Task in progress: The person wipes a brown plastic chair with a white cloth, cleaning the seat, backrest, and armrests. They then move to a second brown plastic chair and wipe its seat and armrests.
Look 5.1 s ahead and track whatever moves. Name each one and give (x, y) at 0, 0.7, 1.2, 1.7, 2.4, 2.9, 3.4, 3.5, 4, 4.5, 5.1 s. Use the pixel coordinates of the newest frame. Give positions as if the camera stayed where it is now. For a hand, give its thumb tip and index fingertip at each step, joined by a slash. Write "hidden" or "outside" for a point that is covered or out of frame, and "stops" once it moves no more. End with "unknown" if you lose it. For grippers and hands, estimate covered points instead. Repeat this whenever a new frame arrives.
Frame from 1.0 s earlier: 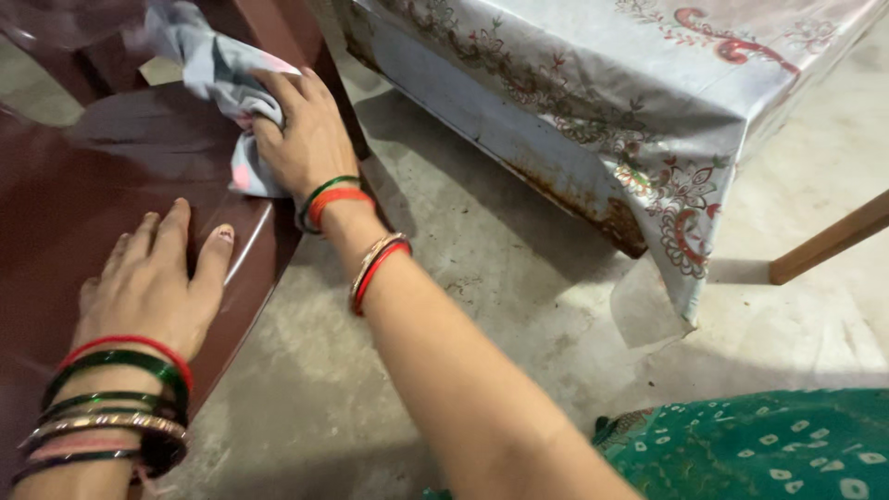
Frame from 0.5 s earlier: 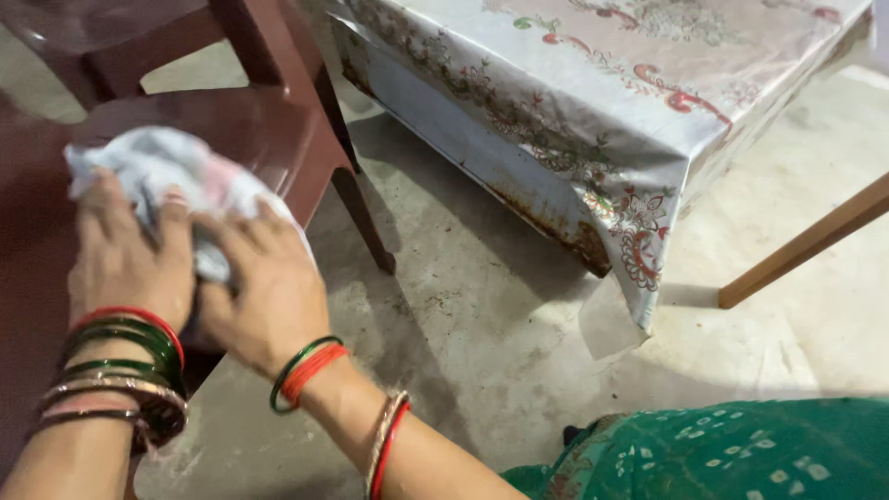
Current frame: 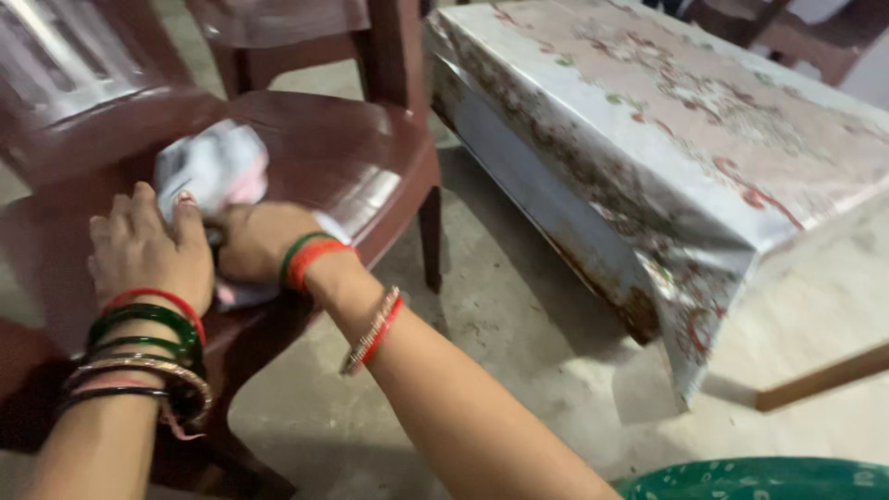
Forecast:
white cloth with pink patches: (215, 181) (158, 185) outside (159, 146) (93, 126) (241, 83) (279, 198) (351, 154) outside outside outside
left hand: (191, 202)/(151, 191) (159, 201)/(103, 195) (155, 211)/(56, 189) (216, 258)/(154, 237) (174, 175)/(129, 154) (184, 197)/(124, 182) (274, 222)/(243, 222) (350, 163)/(327, 177) outside outside outside
right hand: (230, 257)/(208, 226) (251, 219)/(202, 200) (94, 278)/(26, 249) (178, 219)/(184, 155) (176, 172)/(140, 130) (253, 158)/(259, 100) (322, 225)/(295, 190) (402, 199)/(379, 154) outside outside outside

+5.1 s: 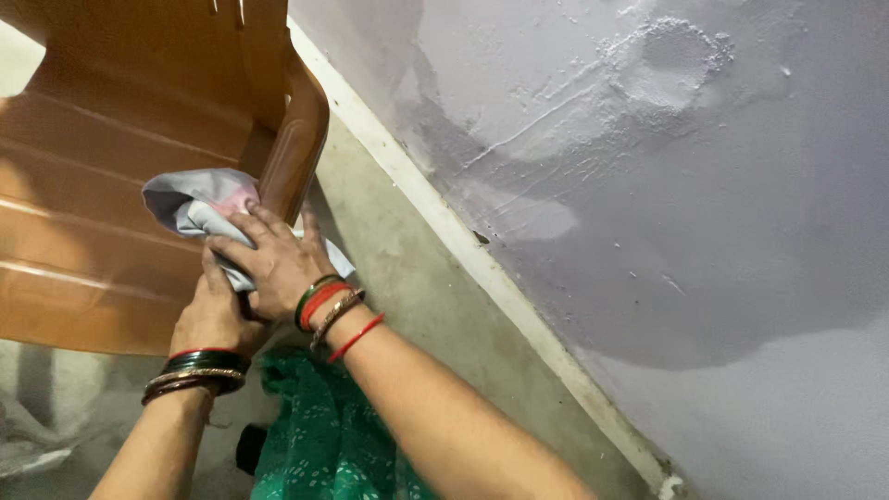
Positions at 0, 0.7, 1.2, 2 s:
white cloth with pink patches: (222, 219) (166, 238) (78, 186) (104, 151)
left hand: (269, 314)/(198, 238) (154, 347)/(122, 259) (73, 270)/(46, 199) (82, 192)/(72, 140)
right hand: (257, 296)/(214, 240) (146, 289)/(134, 254) (60, 269)/(40, 209) (90, 199)/(68, 144)

